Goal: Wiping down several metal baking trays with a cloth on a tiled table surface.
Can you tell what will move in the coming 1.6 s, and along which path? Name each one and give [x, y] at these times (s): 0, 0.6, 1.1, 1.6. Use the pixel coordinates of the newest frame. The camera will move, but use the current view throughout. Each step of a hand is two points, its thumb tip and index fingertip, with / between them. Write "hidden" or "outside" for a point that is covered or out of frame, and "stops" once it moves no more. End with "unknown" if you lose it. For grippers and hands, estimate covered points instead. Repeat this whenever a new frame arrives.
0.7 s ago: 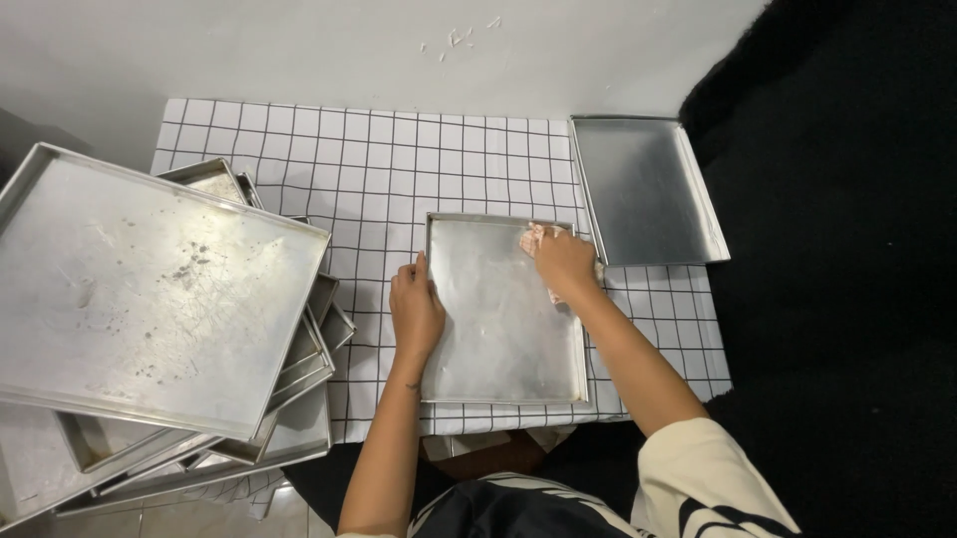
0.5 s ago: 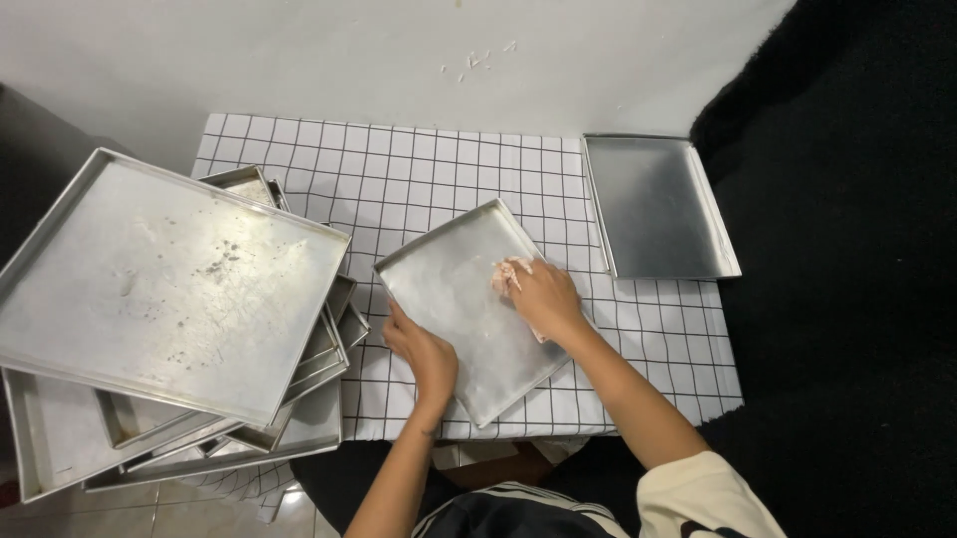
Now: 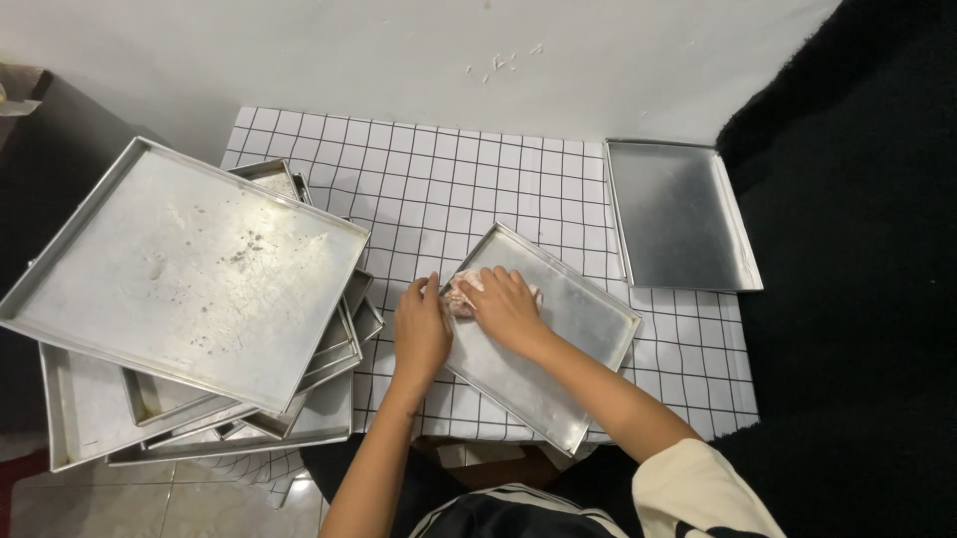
crumpled pink and white cloth: [481, 294] [506, 250] [502, 257] [507, 267]
right hand: [469, 303]/[464, 288] [492, 254]/[493, 241] [491, 255]/[491, 238] [498, 258]/[508, 246]

